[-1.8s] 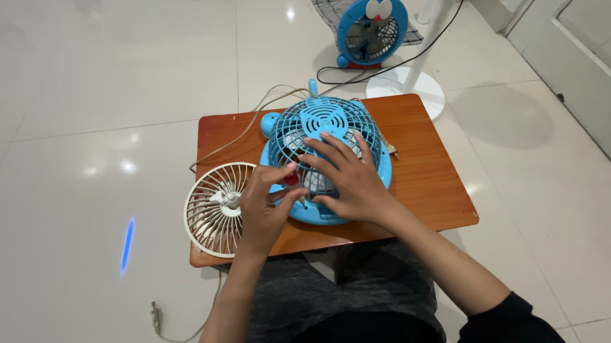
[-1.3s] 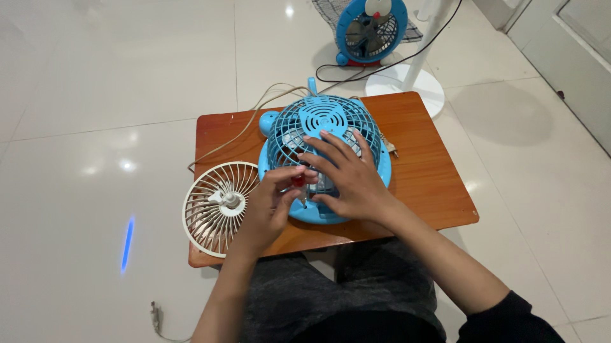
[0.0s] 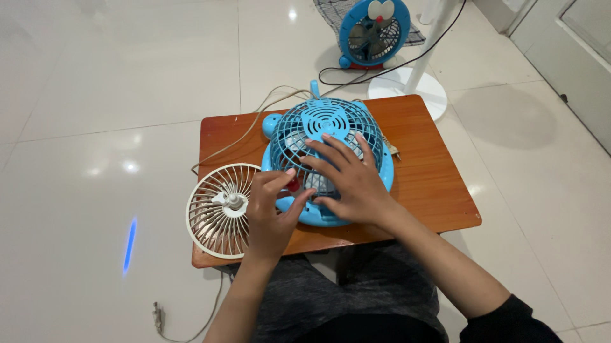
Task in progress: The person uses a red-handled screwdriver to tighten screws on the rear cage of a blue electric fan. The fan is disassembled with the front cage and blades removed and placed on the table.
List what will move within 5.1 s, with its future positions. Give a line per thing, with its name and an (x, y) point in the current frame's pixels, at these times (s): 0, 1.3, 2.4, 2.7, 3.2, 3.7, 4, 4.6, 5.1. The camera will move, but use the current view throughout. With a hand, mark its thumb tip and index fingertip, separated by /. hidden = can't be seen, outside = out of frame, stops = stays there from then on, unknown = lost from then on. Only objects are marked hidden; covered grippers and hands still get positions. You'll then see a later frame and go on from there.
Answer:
red-handled screwdriver: (297, 191) (301, 188) (308, 188) (307, 188) (304, 184) (301, 187) (304, 187) (305, 186) (310, 189)
left hand: (312, 191)/(292, 169) (311, 185)/(302, 166) (310, 186)/(314, 170) (311, 186)/(311, 170) (312, 183)/(303, 166) (313, 186)/(302, 169) (302, 182)/(307, 170) (319, 184)/(302, 170) (308, 190)/(313, 175)

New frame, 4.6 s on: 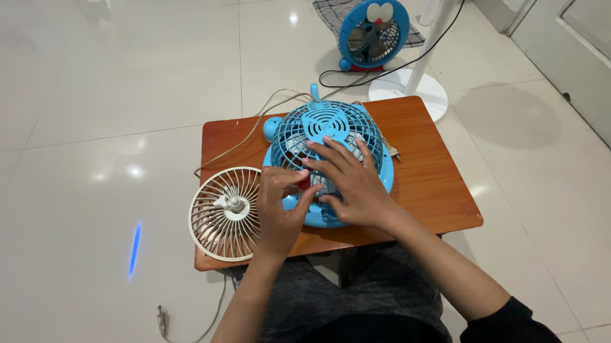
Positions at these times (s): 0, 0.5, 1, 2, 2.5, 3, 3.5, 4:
left hand: (320, 186)/(302, 173) (309, 193)/(313, 178) (322, 192)/(306, 172) (309, 186)/(308, 168) (307, 180)/(313, 166) (323, 186)/(306, 170) (311, 184)/(315, 168) (313, 185)/(313, 168)
right hand: (322, 200)/(306, 163) (322, 200)/(307, 161) (318, 208)/(308, 162) (304, 206)/(315, 193) (309, 204)/(311, 192) (304, 206)/(314, 189) (311, 203)/(312, 190) (305, 205)/(313, 192)

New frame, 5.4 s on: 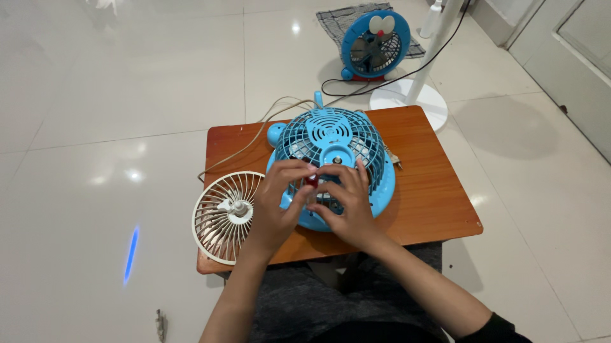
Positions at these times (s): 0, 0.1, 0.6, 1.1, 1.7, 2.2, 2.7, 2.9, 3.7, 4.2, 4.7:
left hand: (311, 185)/(311, 170) (304, 186)/(312, 167) (320, 194)/(311, 174) (314, 189)/(306, 170) (317, 189)/(305, 173) (308, 187)/(308, 172) (308, 186)/(307, 170) (319, 193)/(321, 172) (312, 187)/(308, 170) (322, 194)/(307, 174) (320, 198)/(316, 177)
right hand: (306, 209)/(314, 196) (310, 207)/(313, 195) (304, 212)/(313, 191) (309, 207)/(312, 187) (306, 212)/(313, 191) (309, 209)/(311, 194) (315, 203)/(310, 195) (307, 212)/(314, 190) (311, 205)/(313, 195) (310, 212)/(313, 197) (317, 203)/(312, 183)

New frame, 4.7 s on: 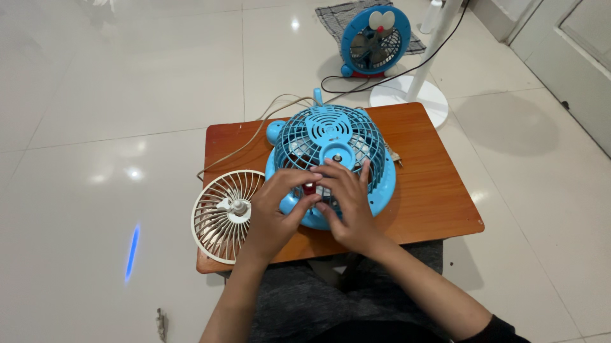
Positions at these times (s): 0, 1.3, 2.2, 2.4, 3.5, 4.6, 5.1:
red-handled screwdriver: (309, 192) (302, 202) (297, 201) (289, 196) hidden (309, 186) (311, 188)
left hand: (320, 198)/(316, 176) (315, 204)/(316, 186) (303, 205)/(310, 185) (302, 198)/(295, 180) (311, 203)/(302, 177) (325, 188)/(315, 164) (318, 190)/(319, 171)
right hand: (317, 203)/(311, 182) (329, 192)/(322, 165) (328, 190)/(321, 163) (327, 191)/(321, 162) (325, 191)/(318, 164) (313, 206)/(308, 188) (311, 211)/(310, 181)

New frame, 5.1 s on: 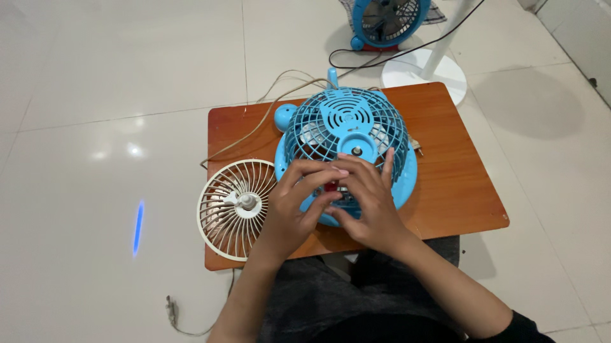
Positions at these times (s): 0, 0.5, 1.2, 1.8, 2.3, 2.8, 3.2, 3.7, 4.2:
red-handled screwdriver: (331, 190) (335, 190) (336, 193) (334, 189) (336, 190) (339, 192) (350, 193) (340, 190) (334, 190)
left hand: (338, 192)/(341, 172) (342, 192)/(342, 170) (345, 197)/(343, 177) (338, 191)/(343, 170) (345, 195)/(344, 170) (349, 198)/(347, 174) (351, 201)/(356, 176) (343, 193)/(349, 171) (329, 194)/(339, 173)
right hand: (328, 210)/(327, 178) (332, 211)/(330, 177) (330, 207)/(330, 183) (328, 203)/(329, 190) (329, 204)/(332, 188) (328, 204)/(332, 191) (327, 208)/(330, 190) stops

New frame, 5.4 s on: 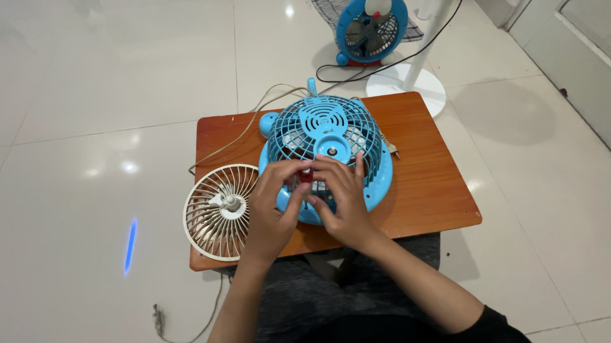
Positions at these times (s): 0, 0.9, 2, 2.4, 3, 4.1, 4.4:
red-handled screwdriver: (305, 181) (309, 185) (390, 148) (433, 121) (413, 122) (401, 120) (398, 120)
left hand: (308, 184)/(307, 164) (310, 187)/(316, 167) (304, 163)/(298, 145) (370, 161)/(364, 131) (369, 157)/(361, 129) stops
right hand: (305, 196)/(306, 179) (303, 201)/(310, 183) (374, 162)/(372, 151) (424, 129)/(428, 113) (407, 129)/(409, 118) (396, 129)/(400, 124) (393, 131)/(397, 128)

